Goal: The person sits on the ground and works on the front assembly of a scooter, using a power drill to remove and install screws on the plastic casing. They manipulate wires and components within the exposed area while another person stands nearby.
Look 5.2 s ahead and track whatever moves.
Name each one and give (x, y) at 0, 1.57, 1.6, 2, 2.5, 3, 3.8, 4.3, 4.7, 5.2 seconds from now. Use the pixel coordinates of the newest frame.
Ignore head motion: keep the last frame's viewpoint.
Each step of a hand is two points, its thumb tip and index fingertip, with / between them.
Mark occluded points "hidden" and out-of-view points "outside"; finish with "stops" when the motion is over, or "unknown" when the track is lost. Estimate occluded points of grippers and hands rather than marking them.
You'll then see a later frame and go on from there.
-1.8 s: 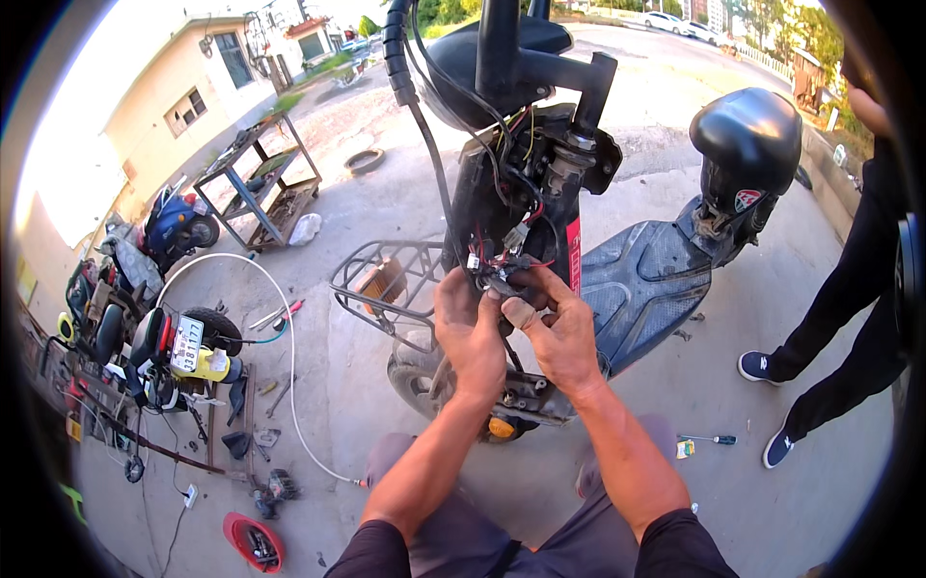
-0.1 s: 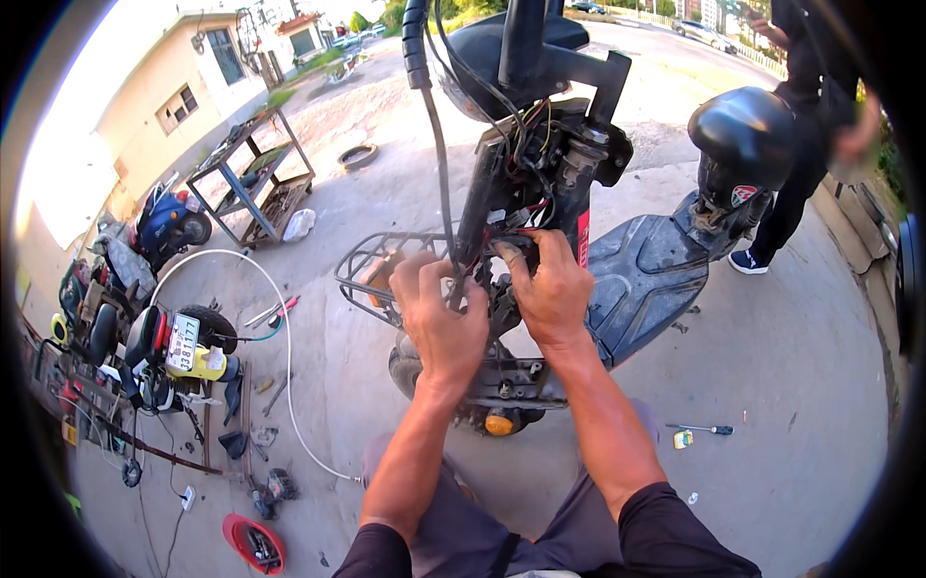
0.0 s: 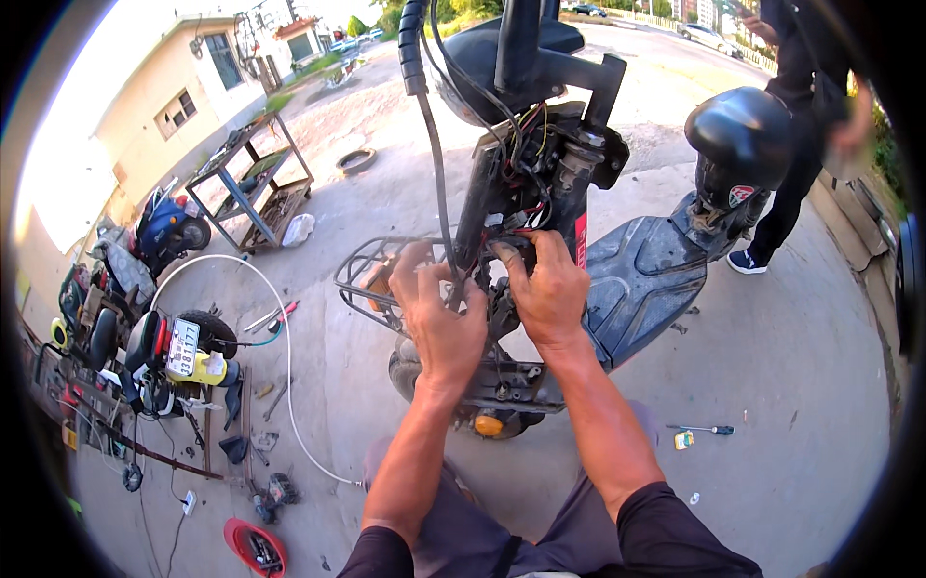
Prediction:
bundle of electrical wires with connectors: (499, 253) (500, 261) (502, 264) (519, 273) (505, 256) (511, 257) (504, 250) (501, 242) (507, 271) (501, 266)
left hand: (471, 282)/(451, 273) (478, 261)/(459, 246) (479, 261)/(461, 248) (471, 278)/(455, 259) (471, 276)/(451, 253) (475, 274)/(459, 252) (475, 278)/(455, 248) (479, 274)/(456, 245) (476, 270)/(459, 242) (489, 282)/(458, 241)
right hand: (503, 248)/(523, 237) (482, 293)/(476, 274) (506, 261)/(506, 245) (543, 275)/(558, 235) (518, 276)/(528, 232) (509, 277)/(539, 227) (494, 282)/(530, 233) (494, 258)/(513, 225) (511, 310)/(537, 262) (498, 295)/(513, 248)

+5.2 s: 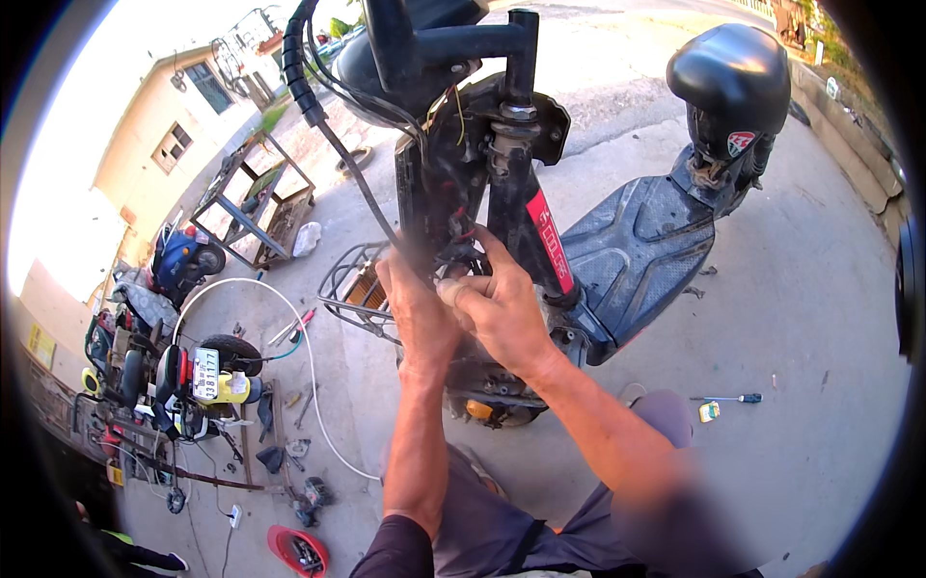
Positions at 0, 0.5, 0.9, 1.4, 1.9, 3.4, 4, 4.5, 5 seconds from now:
left hand: (452, 270)/(412, 234) (446, 255)/(408, 230) (441, 248)/(405, 240) (449, 257)/(409, 236) (441, 241)/(403, 235) (440, 242)/(411, 235) (448, 240)/(415, 226) (429, 258)/(412, 235) (439, 283)/(414, 252)
right hand: (447, 285)/(470, 232) (457, 261)/(461, 226) (469, 293)/(479, 240) (469, 239)/(476, 235) (480, 244)/(479, 233) (479, 273)/(473, 247) (473, 268)/(470, 253) (465, 252)/(473, 254) (470, 251)/(482, 252)

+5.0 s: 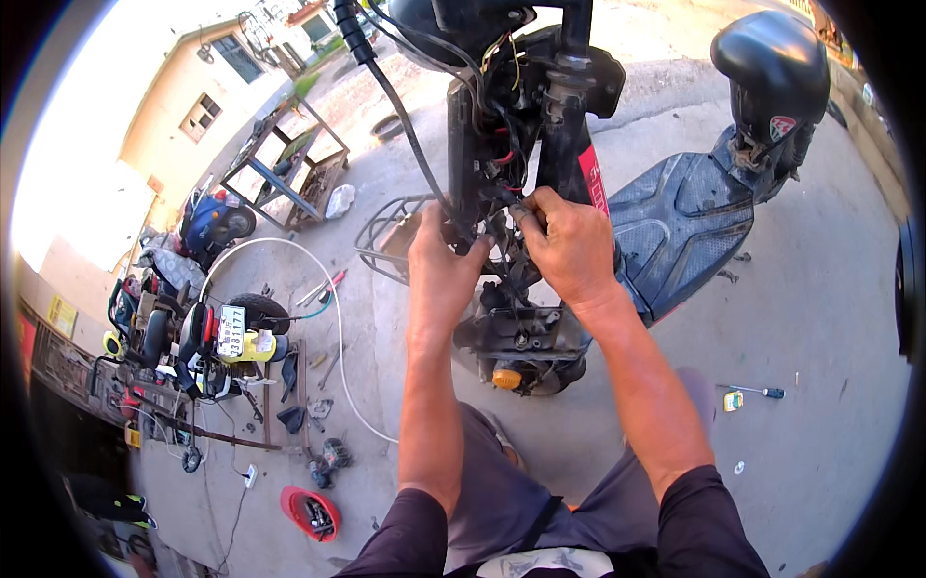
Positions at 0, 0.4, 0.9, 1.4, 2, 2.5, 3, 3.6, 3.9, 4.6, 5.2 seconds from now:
black plastic scooter casing with orange turn signal: (524, 337) (523, 341) (531, 317) (568, 320) (605, 192) (585, 178) (547, 182) (536, 166) (536, 158) (550, 177) (588, 153)
bundle of electrical wires with connectors: (501, 210) (505, 221) (494, 221) (494, 217) (501, 165) (503, 145) (497, 174) stops
left hand: (484, 241)/(459, 209) (485, 239)/(458, 207) (470, 240)/(458, 233) (476, 230)/(452, 216) (495, 192)/(491, 176) (481, 177)/(490, 148) (470, 213)/(468, 187) (489, 279)/(480, 229) (513, 261)/(485, 205) (560, 222)/(541, 205) (508, 249)/(503, 230)
right hand: (519, 209)/(531, 211) (521, 346)/(542, 311) (547, 355)/(539, 319) (594, 325)/(577, 309) (637, 226)/(643, 196) (611, 204)/(614, 182) (571, 202)/(578, 183) (566, 200)/(568, 182) (565, 204)/(576, 179) (603, 221)/(594, 198) (640, 184)/(619, 159)

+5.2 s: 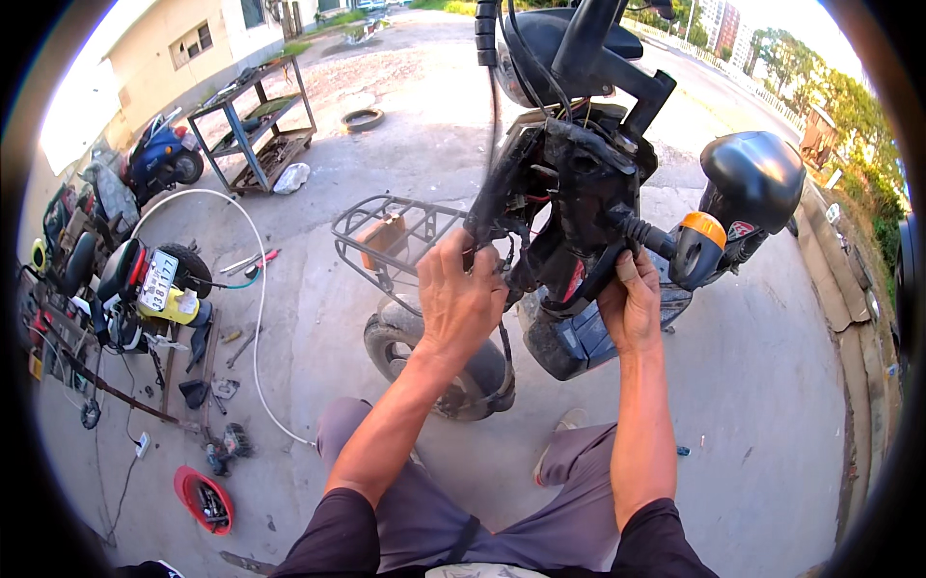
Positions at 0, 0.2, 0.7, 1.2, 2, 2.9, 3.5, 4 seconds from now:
black plastic scooter casing with orange turn signal: (590, 214) (591, 217) (576, 268) (568, 254) (558, 220) (568, 215) (575, 217) (565, 210)
left hand: (490, 276)/(495, 258) (448, 267)/(458, 248) (459, 250)/(464, 216) (506, 250)/(503, 221) (493, 199)/(477, 189) (512, 263)/(511, 248) (524, 261)/(520, 206) (513, 262)/(512, 213)
right hand: (627, 252)/(612, 226) (626, 251)/(611, 225) (623, 270)/(632, 231) (603, 248)/(607, 199) (585, 189)/(598, 157) (572, 194)/(631, 154) (594, 202)/(650, 168) (571, 203)/(636, 149)

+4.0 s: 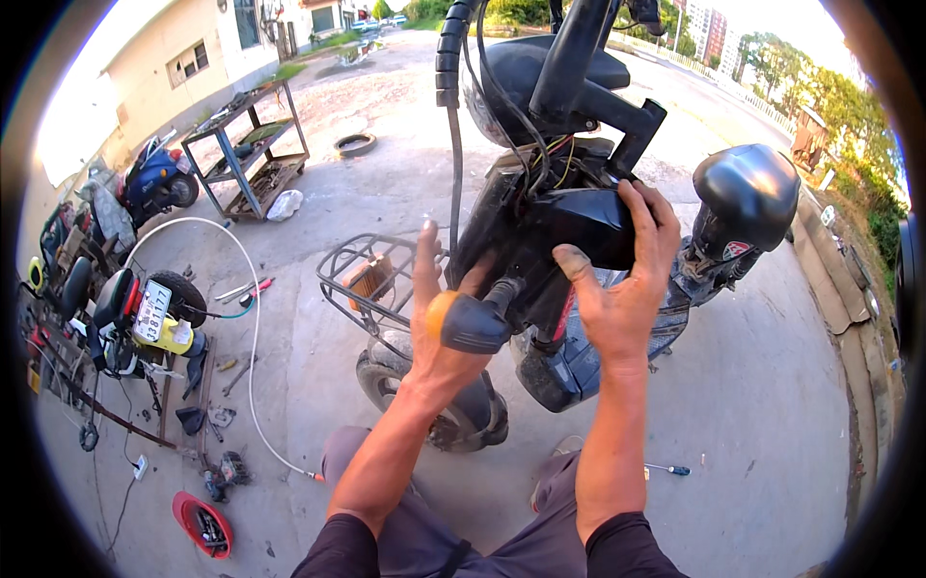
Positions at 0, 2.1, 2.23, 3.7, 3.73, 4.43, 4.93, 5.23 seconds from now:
black plastic scooter casing with orange turn signal: (550, 253) (532, 236) (536, 236) (552, 239) (554, 238) (551, 228) (539, 248) (534, 251)
left hand: (499, 305)/(496, 256) (456, 323)/(444, 264) (469, 317)/(448, 260) (481, 312)/(462, 274) (481, 310)/(462, 277) (476, 303)/(463, 296) (453, 302)/(444, 280) (470, 305)/(452, 278)
right hand: (555, 248)/(623, 187) (530, 246)/(613, 177) (532, 247)/(616, 178) (568, 260)/(550, 159) (568, 259)/(551, 159) (576, 245)/(554, 155) (577, 233)/(565, 147) (582, 226)/(567, 140)

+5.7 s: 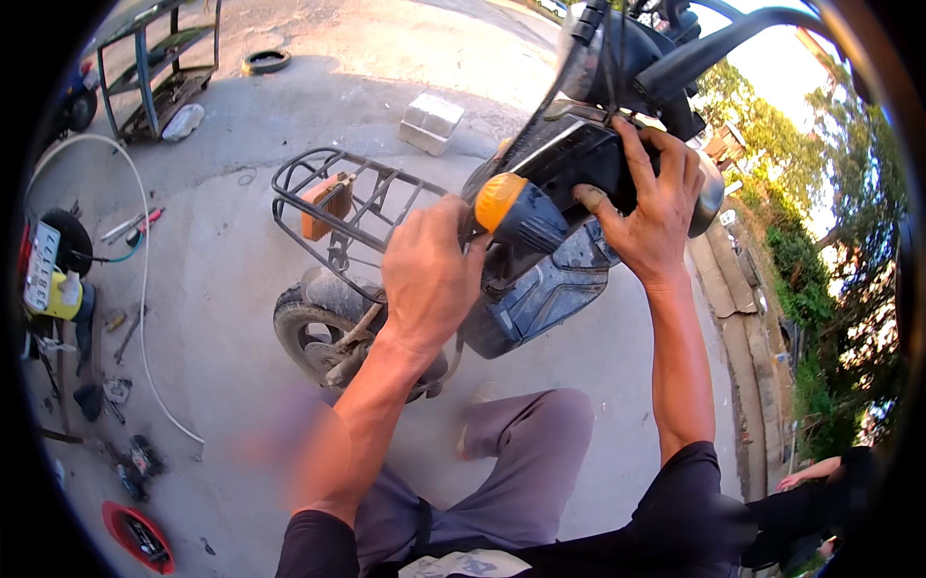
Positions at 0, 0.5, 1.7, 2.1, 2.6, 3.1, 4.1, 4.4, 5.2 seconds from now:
black plastic scooter casing with orange turn signal: (564, 188) (556, 179) (464, 151) (462, 149) (468, 151) (488, 152) (477, 138) (460, 138) (468, 136)
left hand: (483, 241)/(463, 204) (490, 231)/(477, 207) (458, 208)/(415, 177) (456, 205)/(409, 173) (465, 223)/(412, 197) (496, 231)/(430, 198) (481, 220)/(401, 190) (461, 208)/(386, 203) (454, 214)/(410, 202)
right hand: (580, 189)/(613, 121) (563, 244)/(602, 213) (454, 287)/(476, 235) (446, 289)/(461, 232) (466, 284)/(479, 237) (464, 266)/(453, 236) (436, 291)/(464, 235) (434, 283)/(458, 221) (513, 250)/(513, 224)

